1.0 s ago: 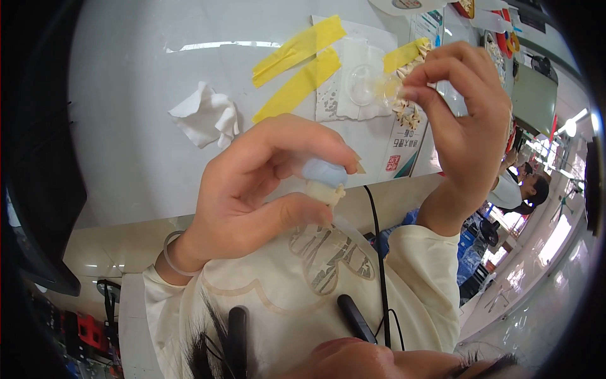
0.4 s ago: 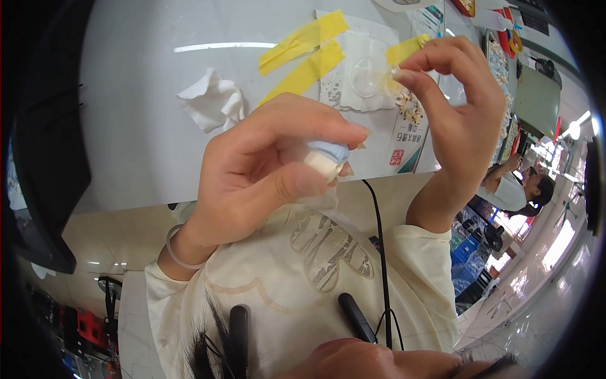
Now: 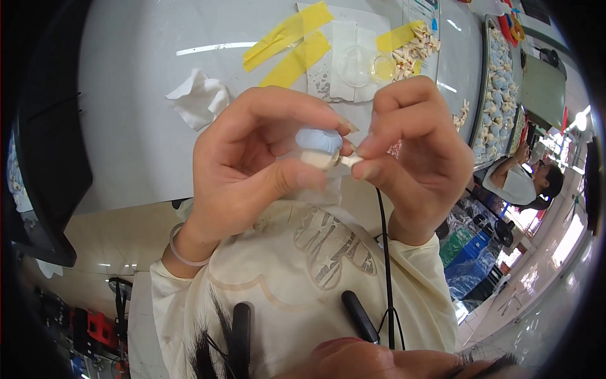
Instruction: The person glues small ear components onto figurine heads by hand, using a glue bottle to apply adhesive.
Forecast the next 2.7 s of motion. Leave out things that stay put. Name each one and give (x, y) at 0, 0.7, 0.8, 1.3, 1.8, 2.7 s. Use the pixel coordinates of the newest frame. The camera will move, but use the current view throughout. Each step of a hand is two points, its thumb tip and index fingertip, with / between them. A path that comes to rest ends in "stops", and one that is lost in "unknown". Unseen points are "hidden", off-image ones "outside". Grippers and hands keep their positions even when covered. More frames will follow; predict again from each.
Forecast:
blue and cream figurine head: (319, 148) (328, 167) (331, 170) (327, 163) (324, 165) (316, 161)
small cream ear piece: (349, 161) (354, 172) (353, 175) (344, 169) (347, 172) (332, 180)
left hand: (328, 184)/(319, 107) (330, 201)/(337, 138) (330, 201)/(340, 137) (320, 185)/(331, 136) (320, 192)/(335, 139) (295, 191)/(325, 114)
right hand: (347, 180)/(375, 144) (345, 176)/(372, 155) (348, 172)/(369, 156) (338, 164)/(364, 155) (339, 188)/(363, 154) (324, 174)/(333, 142)

